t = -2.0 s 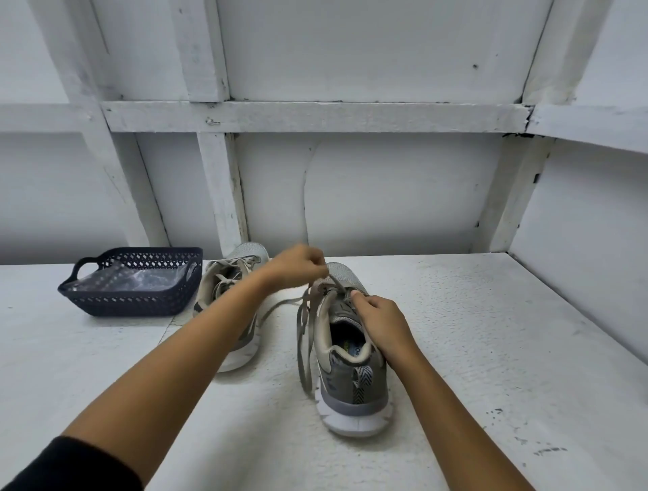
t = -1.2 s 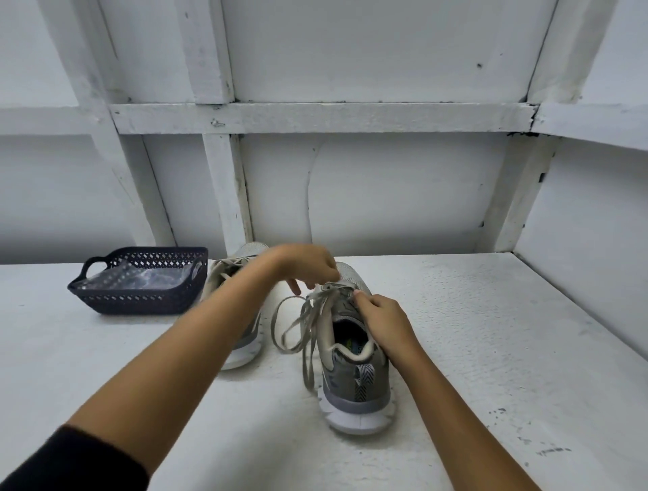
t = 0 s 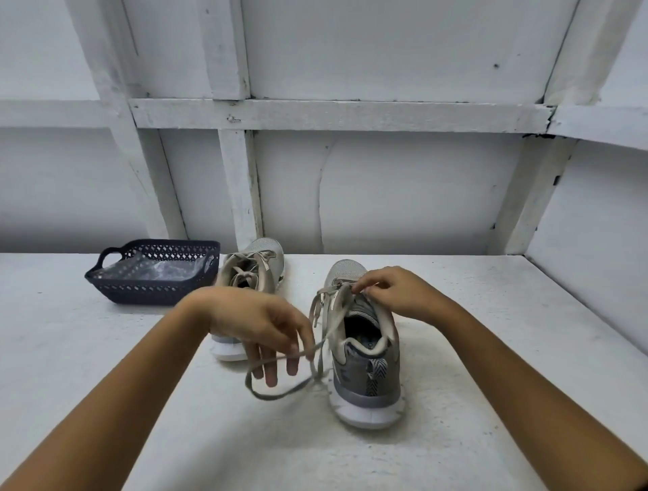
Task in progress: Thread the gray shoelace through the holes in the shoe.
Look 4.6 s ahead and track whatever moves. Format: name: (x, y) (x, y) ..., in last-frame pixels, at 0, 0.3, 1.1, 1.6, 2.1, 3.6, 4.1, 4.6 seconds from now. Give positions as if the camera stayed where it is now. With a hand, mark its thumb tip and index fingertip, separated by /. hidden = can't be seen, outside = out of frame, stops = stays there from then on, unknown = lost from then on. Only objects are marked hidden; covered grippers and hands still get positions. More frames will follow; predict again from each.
gray shoelace: (318, 342) (322, 316) (321, 239) (341, 246) (341, 237) (332, 281) (357, 273) (358, 289)
left hand: (294, 349)/(310, 359) (321, 281)/(328, 273) (325, 167)/(344, 164) (336, 226)/(350, 241) (327, 259)/(345, 258) (336, 273)/(346, 286) (353, 281)/(354, 274) (349, 277)/(354, 276)
right hand: (368, 288)/(347, 290) (365, 286)/(344, 284) (314, 250)/(317, 263) (349, 173)/(341, 198) (374, 185)/(361, 204) (346, 289)/(343, 290) (391, 245)/(387, 248) (355, 282)/(361, 286)

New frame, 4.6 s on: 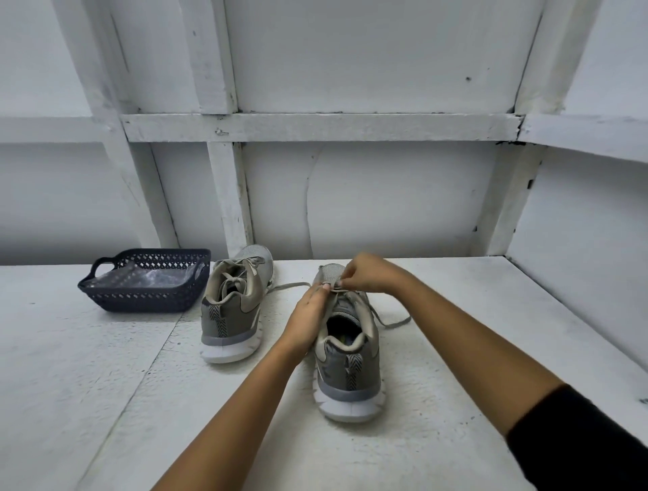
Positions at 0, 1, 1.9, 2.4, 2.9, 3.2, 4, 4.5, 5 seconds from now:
gray shoelace: (342, 291) (370, 306) (376, 310) (364, 242) (338, 243) (348, 243) (351, 291) stops
left hand: (332, 279)/(338, 278) (328, 281)/(343, 292) (331, 280)/(344, 291) (367, 276)/(378, 281) (312, 196)/(319, 197) (321, 215)/(327, 224) (339, 296)/(341, 295) (341, 294)/(341, 292) (342, 301)/(346, 302)
right hand: (339, 284)/(345, 288) (333, 294)/(340, 294) (347, 274)/(358, 297) (361, 188)/(354, 186) (345, 260)/(330, 267) (357, 263)/(349, 260) (357, 285)/(362, 282) (352, 289)/(360, 291) (354, 290)/(348, 301)

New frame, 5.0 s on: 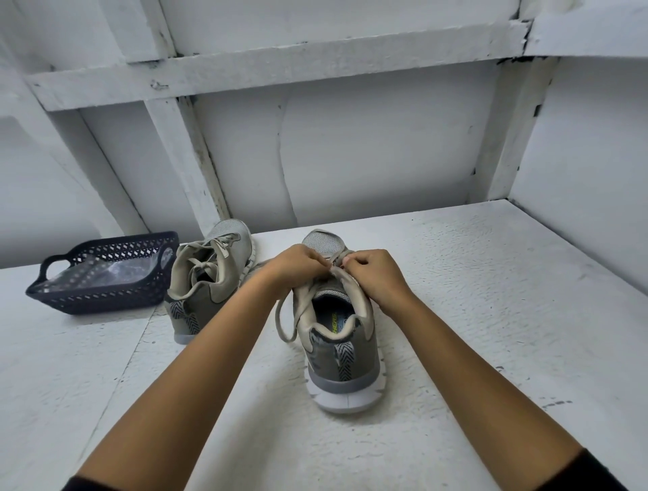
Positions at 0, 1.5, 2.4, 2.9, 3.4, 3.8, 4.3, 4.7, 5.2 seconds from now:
gray shoelace: (337, 260) (341, 260) (283, 255) (271, 296) (309, 322) (283, 278) (262, 241) (293, 224) (301, 260)
left hand: (331, 273)/(336, 274) (328, 258)/(320, 261) (196, 219)/(196, 225) (235, 270)/(235, 281) (303, 345)/(302, 336) (224, 256)/(231, 265) (240, 155)/(249, 149) (292, 231)/(308, 238) (280, 242)/(286, 236)
right hand: (344, 260)/(338, 273) (340, 268)/(338, 252) (343, 267)/(341, 251) (340, 277)/(313, 258) (334, 275)/(326, 275) (339, 230)/(330, 239) (255, 257)/(257, 281) (305, 175)/(295, 190) (301, 232)/(319, 253)

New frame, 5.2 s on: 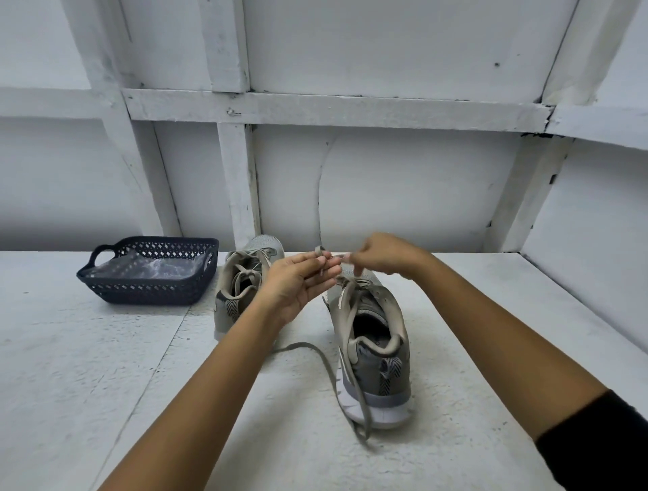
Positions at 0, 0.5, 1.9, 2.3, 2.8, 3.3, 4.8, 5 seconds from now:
gray shoelace: (342, 279) (339, 274) (339, 274) (342, 276) (356, 279) (365, 284) (360, 281) (371, 285)
left hand: (326, 260)/(334, 255) (335, 275)/(338, 271) (339, 283)/(341, 279) (350, 284)/(352, 294) (358, 282)/(352, 272) (347, 284)/(355, 279) (346, 281)/(362, 283) (347, 280)/(362, 282)
right hand: (344, 254)/(356, 276) (353, 292)/(352, 292) (354, 294)/(347, 292) (349, 289)/(349, 294) (379, 271)/(367, 275) (390, 266)/(385, 277) (364, 268)/(361, 278) (397, 247)/(404, 254)

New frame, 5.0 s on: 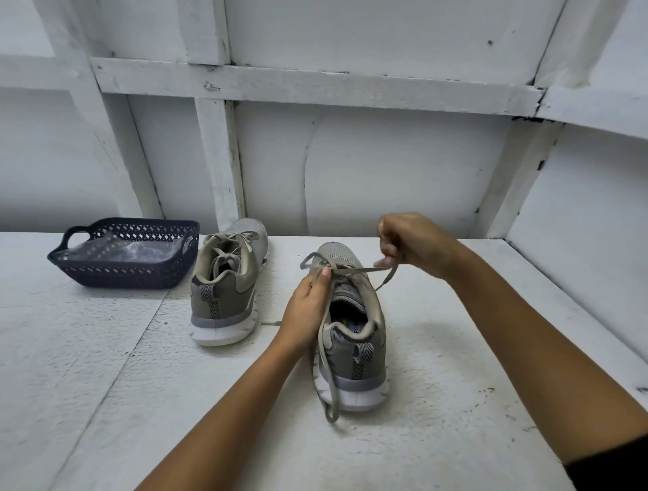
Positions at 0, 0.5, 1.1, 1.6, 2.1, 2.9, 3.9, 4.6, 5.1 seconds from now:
gray shoelace: (350, 270) (324, 265) (350, 289) (359, 245) (362, 247) (357, 245) (344, 262) stops
left hand: (327, 265)/(343, 268) (327, 268)/(345, 272) (326, 264)/(344, 267) (325, 252)/(320, 251) (351, 208)/(359, 221) (353, 229)/(337, 252) (345, 279)/(356, 279) stops
right hand: (378, 232)/(384, 239) (333, 267)/(340, 274) (375, 294)/(376, 304) (385, 198)/(390, 214) (377, 189)/(353, 187) (385, 236)/(379, 236) (368, 264)/(369, 263) (362, 267)/(369, 275) (361, 266)/(368, 275)

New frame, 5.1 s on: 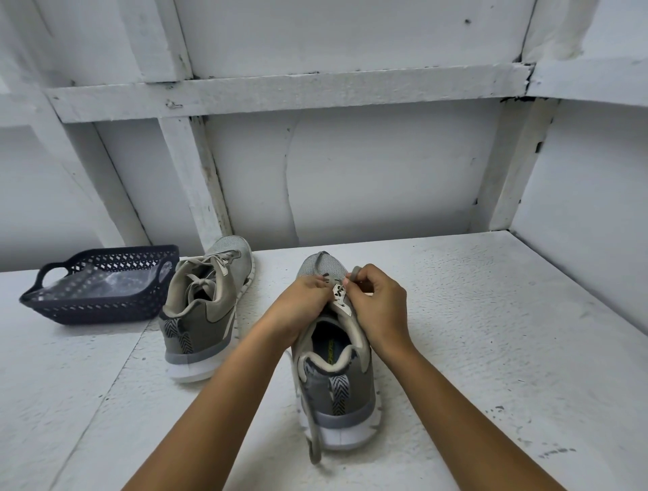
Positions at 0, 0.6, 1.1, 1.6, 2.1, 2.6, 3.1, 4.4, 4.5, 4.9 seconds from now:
gray shoelace: (330, 277) (333, 278) (333, 278) (333, 278) (332, 279) (335, 280) (335, 280) (335, 287) (338, 286) (301, 272)
left hand: (332, 294)/(342, 298) (332, 287)/(343, 293) (332, 288)/(340, 291) (329, 283)/(342, 294) (329, 290)/(340, 297) (327, 296)/(338, 300) (337, 293)/(343, 295) (323, 285)/(318, 278) (324, 281)/(319, 277) (270, 235)/(269, 244)
right hand: (345, 280)/(352, 289) (351, 277)/(356, 289) (351, 276)/(360, 289) (340, 277)/(342, 288) (343, 286)/(340, 298) (343, 287)/(343, 302) (342, 289)/(343, 296) (341, 282)/(335, 294) (336, 295)/(334, 297) (340, 289)/(343, 292)

